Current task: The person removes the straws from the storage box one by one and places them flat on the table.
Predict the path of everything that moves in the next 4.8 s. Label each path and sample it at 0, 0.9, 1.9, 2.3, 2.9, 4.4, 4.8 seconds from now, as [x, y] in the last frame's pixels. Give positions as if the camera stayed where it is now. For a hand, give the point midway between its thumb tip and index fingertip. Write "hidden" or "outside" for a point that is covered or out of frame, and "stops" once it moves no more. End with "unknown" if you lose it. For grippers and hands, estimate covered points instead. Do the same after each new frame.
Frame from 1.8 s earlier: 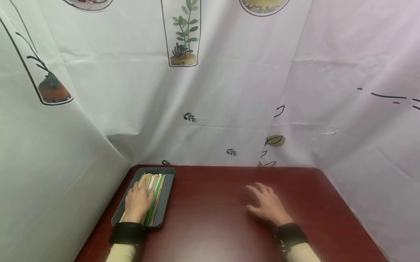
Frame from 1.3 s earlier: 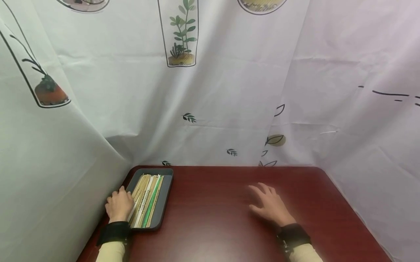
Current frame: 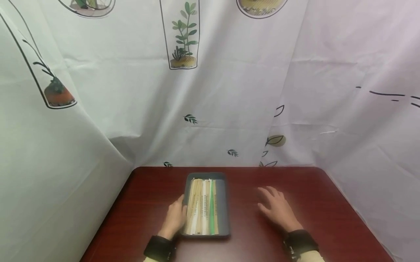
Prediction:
gray storage tray: [206, 205] [219, 207] stops
brown paper-wrapped straw: [216, 207] [227, 211] [224, 210] [224, 210] [225, 204] [279, 199] [290, 205]
green wrapped straw: [212, 207] [221, 211] stops
left hand: [184, 203] [196, 205] stops
right hand: [261, 199] [232, 196] [222, 211] [222, 211] [226, 206] [282, 196] [291, 201]

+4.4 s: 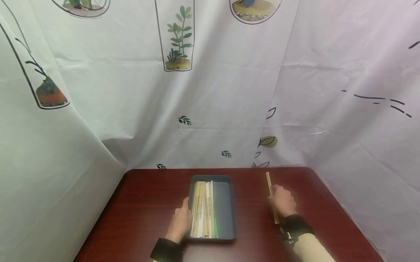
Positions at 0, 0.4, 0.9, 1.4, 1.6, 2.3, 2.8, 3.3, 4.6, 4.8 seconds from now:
brown paper-wrapped straw: [272, 198] [283, 204] [286, 207] stops
right hand: [274, 196] [284, 200] [286, 202] [287, 203] [287, 203] [281, 193] [249, 184] [221, 194] [212, 211] [212, 211]

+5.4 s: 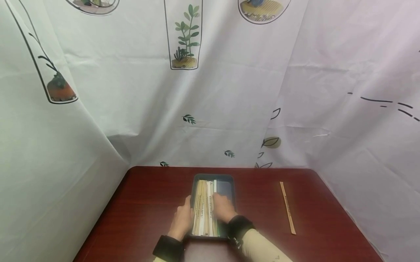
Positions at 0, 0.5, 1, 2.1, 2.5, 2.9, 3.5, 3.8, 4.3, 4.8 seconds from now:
white paper-wrapped straw: [215, 207] [215, 207] [220, 202] [264, 191] [277, 201] [283, 205] [287, 206] stops
right hand: [216, 210] [217, 211] [220, 206] [266, 191] [279, 200] [285, 206] [288, 209] [287, 209] [287, 209] [266, 186]

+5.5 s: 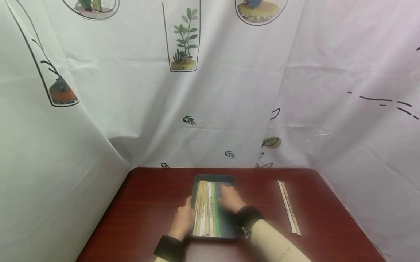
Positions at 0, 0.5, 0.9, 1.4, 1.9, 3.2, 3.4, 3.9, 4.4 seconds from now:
green wrapped straw: [217, 210] [217, 210] [216, 210] [217, 209] [218, 209] [251, 190] [261, 195] [275, 205] [280, 207]
right hand: [220, 198] [217, 210] [216, 209] [217, 210] [217, 211] [252, 187] [263, 192] [276, 202] [282, 207]

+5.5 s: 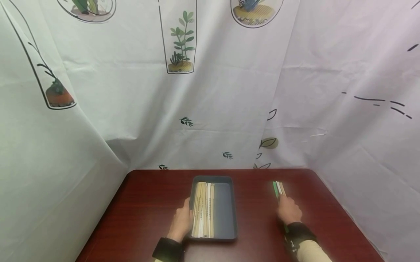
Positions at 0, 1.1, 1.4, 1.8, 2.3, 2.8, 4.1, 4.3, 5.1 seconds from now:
tan paper-wrapped straw: hidden hidden hidden hidden [210, 210] [216, 209] [227, 193] [236, 191] [264, 202]
right hand: [283, 209] [222, 190] [214, 202] [210, 212] [209, 211] [215, 211] [227, 192] [236, 190] [265, 200]

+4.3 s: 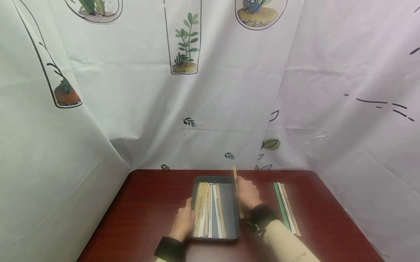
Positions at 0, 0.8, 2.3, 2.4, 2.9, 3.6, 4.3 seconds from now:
tan paper-wrapped straw: [238, 191] [266, 203] [276, 208] [276, 208] [278, 208] [278, 208] hidden
right hand: [238, 191] [266, 201] [279, 208] [279, 208] [280, 208] [280, 208] [270, 194]

